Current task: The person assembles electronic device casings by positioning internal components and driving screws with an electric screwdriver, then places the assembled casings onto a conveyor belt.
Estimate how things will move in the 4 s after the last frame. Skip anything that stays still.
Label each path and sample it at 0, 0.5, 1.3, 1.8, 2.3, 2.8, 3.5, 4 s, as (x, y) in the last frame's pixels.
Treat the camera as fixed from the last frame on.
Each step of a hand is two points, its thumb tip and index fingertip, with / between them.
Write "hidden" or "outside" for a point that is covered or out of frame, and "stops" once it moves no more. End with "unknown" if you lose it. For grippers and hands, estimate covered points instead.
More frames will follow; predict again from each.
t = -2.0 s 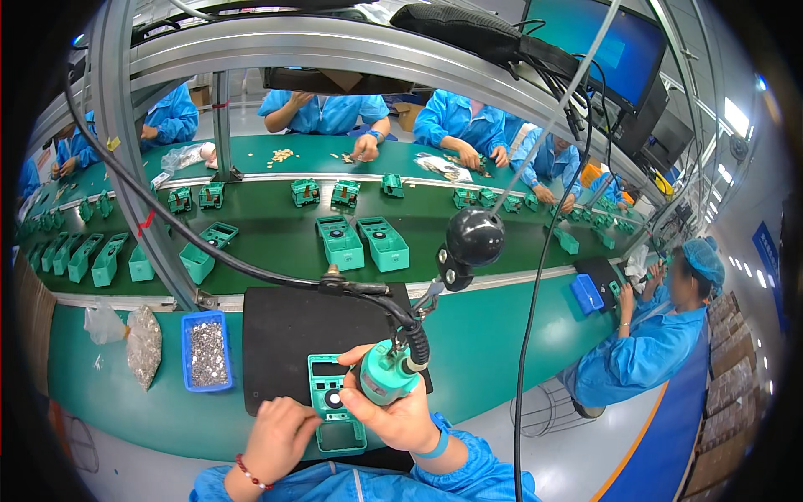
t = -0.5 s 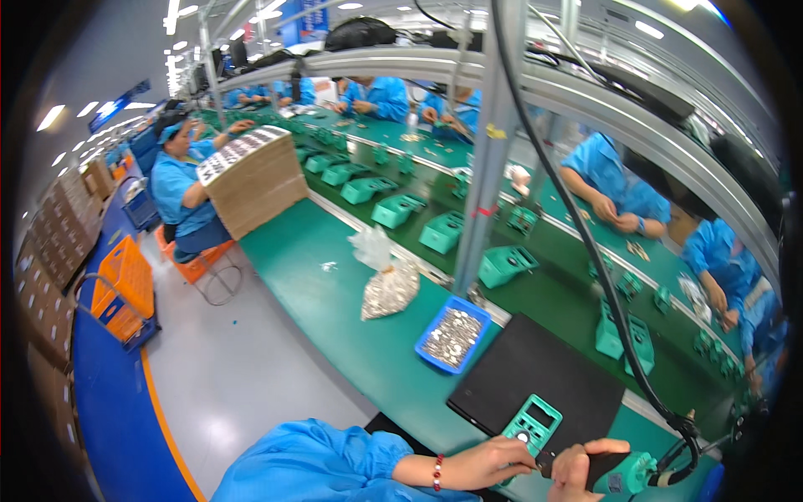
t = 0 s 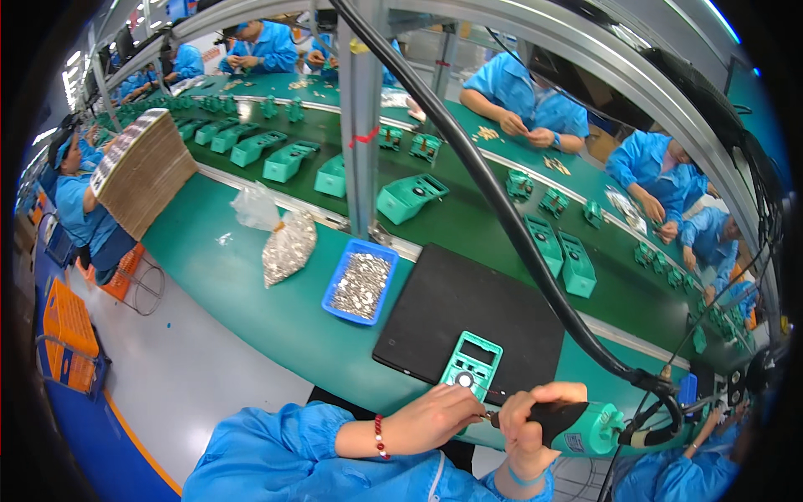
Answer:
green and black electric screwdriver: (571, 427) (567, 401) (579, 373) (552, 375) (542, 372) (538, 364) (538, 354) (555, 370)
green plastic device casing: (468, 373) (470, 373) (474, 355) (465, 365) (462, 366) (461, 364) (457, 362) (451, 361)
left hand: (473, 425)/(479, 415) (464, 412)/(480, 374) (354, 284)/(349, 284) (450, 437)/(454, 426) (451, 438)/(453, 427) (444, 432)/(452, 425) (445, 433)/(449, 425) (454, 411)/(453, 400)
right hand: (520, 435)/(542, 388) (521, 420)/(538, 371) (537, 368)/(547, 348) (509, 366)/(522, 355) (502, 363)/(514, 354) (493, 359)/(508, 348) (491, 338)/(505, 335) (543, 386)/(521, 355)

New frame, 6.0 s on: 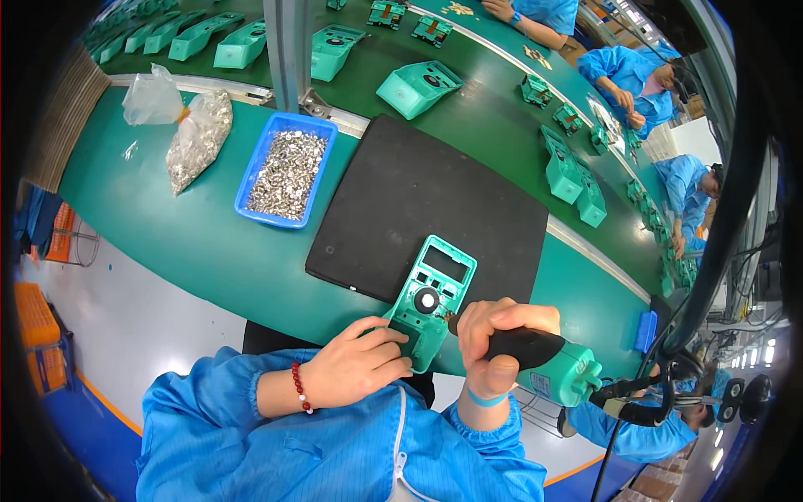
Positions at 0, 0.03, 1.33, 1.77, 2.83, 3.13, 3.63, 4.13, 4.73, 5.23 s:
green and black electric screwdriver: (543, 361) (542, 361) (532, 335) (585, 325) (589, 314) (594, 330) (579, 368) (569, 386) (565, 381) (574, 370)
left hand: (398, 374)/(407, 366) (397, 372)/(407, 366) (395, 372)/(404, 364) (399, 354)/(411, 338) (297, 187)/(301, 179) (375, 288)/(384, 282) (399, 319)/(397, 310) (402, 324)/(403, 317) (411, 326)/(411, 311) (423, 323)/(420, 297)
right hand: (497, 373)/(504, 312) (497, 371)/(503, 312) (476, 340)/(487, 296) (584, 381)/(570, 247) (557, 341)/(581, 252) (558, 332)/(550, 272) (530, 389)/(510, 315) (518, 407)/(499, 326) (512, 403)/(496, 323) (529, 395)/(508, 319)

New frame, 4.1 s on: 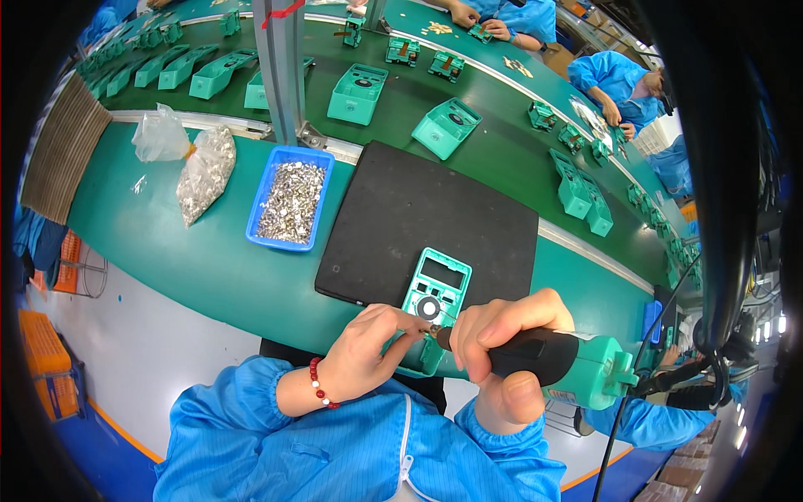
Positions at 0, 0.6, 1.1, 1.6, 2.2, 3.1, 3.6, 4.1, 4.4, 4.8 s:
green and black electric screwdriver: (562, 364) (558, 360) (566, 351) (542, 334) (506, 316) (506, 307) (500, 302) (500, 289) (506, 301) (594, 307)
left hand: (412, 338)/(413, 330) (421, 339)/(419, 324) (432, 335)/(426, 310) (427, 330)/(423, 303) (410, 378)/(392, 369) (412, 380)/(395, 371) (413, 379)/(398, 370) (411, 378)/(398, 369) (412, 379)/(406, 366) (413, 380)/(419, 366)
right hand: (517, 382)/(496, 322) (510, 378)/(493, 320) (526, 374)/(504, 316) (496, 343)/(485, 299) (455, 321)/(460, 283) (466, 316)/(462, 278) (453, 311)/(456, 278) (450, 291)/(453, 271) (453, 303)/(456, 276) (530, 290)/(566, 260)

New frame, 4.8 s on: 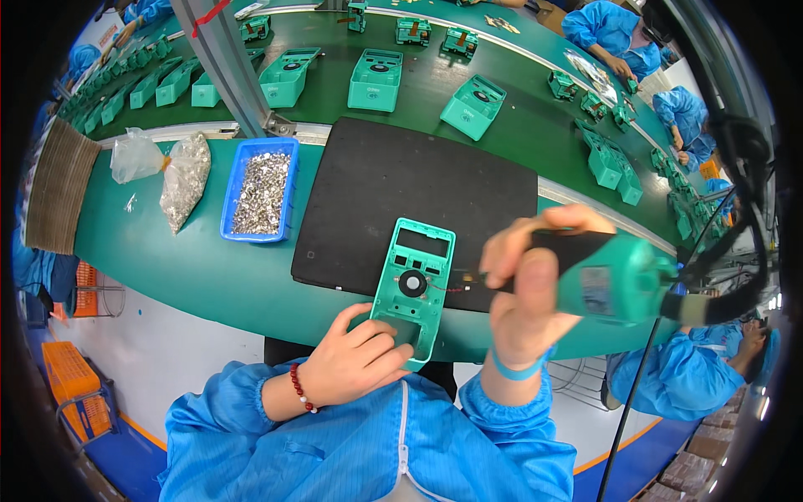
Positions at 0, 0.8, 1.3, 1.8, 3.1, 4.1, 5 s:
green and black electric screwdriver: (592, 275) (597, 302) (585, 303) (596, 256) (455, 278) (494, 255) (578, 277)
green plastic device casing: (412, 291) (417, 282) (420, 286) (401, 284) (505, 44) (480, 90) (480, 90)
green plastic device casing: (375, 79) (375, 79) (375, 79) (375, 79) (375, 79) (386, 175) (393, 276)
left hand: (400, 370)/(404, 353) (417, 366)/(388, 327) (422, 371)/(393, 337) (385, 368)/(395, 350) (463, 79)/(474, 68) (385, 262)/(400, 238) (373, 352)/(399, 338)
right hand: (496, 257)/(548, 215) (544, 279)/(572, 256) (532, 281)/(560, 260) (551, 228)/(580, 219) (431, 296)/(468, 243) (445, 279)/(505, 219) (505, 303)/(562, 210)

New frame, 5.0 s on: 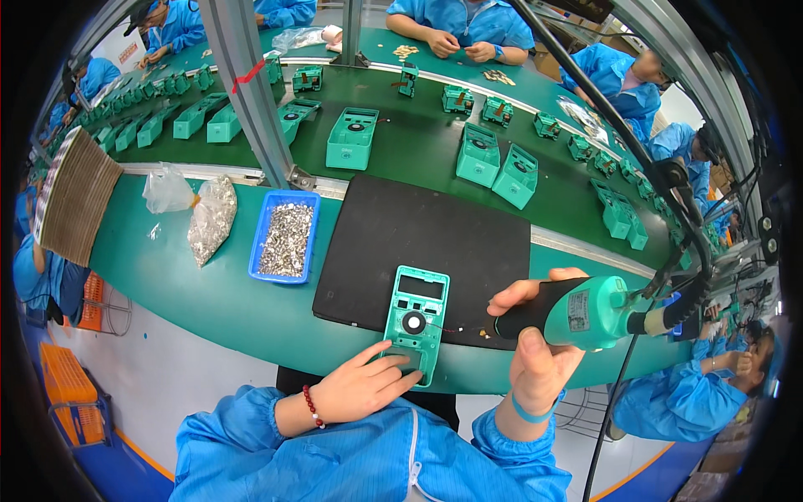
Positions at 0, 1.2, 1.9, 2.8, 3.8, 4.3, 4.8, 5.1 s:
green and black electric screwdriver: (571, 312) (565, 325) (561, 345) (532, 370) (508, 302) (504, 299) (498, 291) (500, 286)
green plastic device casing: (414, 324) (394, 324) (403, 317) (400, 314) (412, 318) stops
left hand: (393, 392)/(417, 379) (289, 240)/(282, 241) (413, 348)/(411, 338) (425, 361)/(423, 348) (407, 396)/(391, 390) stops
right hand: (515, 337)/(557, 262) (513, 320)/(534, 274) (494, 341)/(510, 304) (451, 378)/(480, 331) (443, 286)/(465, 275) (433, 286)/(455, 273) (419, 290)/(444, 273) (428, 279)/(454, 258)

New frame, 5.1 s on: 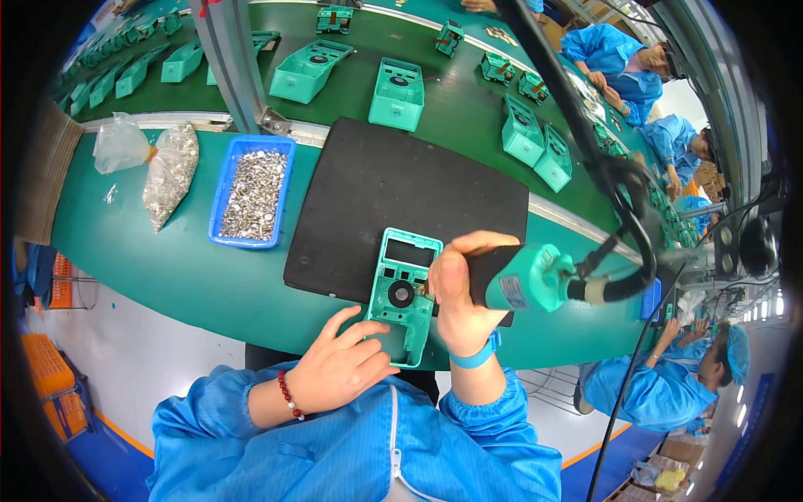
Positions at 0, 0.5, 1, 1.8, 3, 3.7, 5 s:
green and black electric screwdriver: (514, 277) (597, 305) (582, 310) (547, 322) (545, 369) (542, 386) (505, 331)
left hand: (391, 375)/(376, 366) (244, 209)/(246, 195) (247, 203)/(244, 203) (355, 299)/(355, 291) (387, 323)/(388, 313) (394, 336)/(401, 321) (380, 367)/(389, 363)
right hand: (431, 259)/(464, 238) (537, 321)/(584, 238) (516, 336)/(555, 248) (451, 322)/(492, 279) (478, 400)/(488, 307) (454, 405)/(487, 321) (441, 332)/(464, 286)

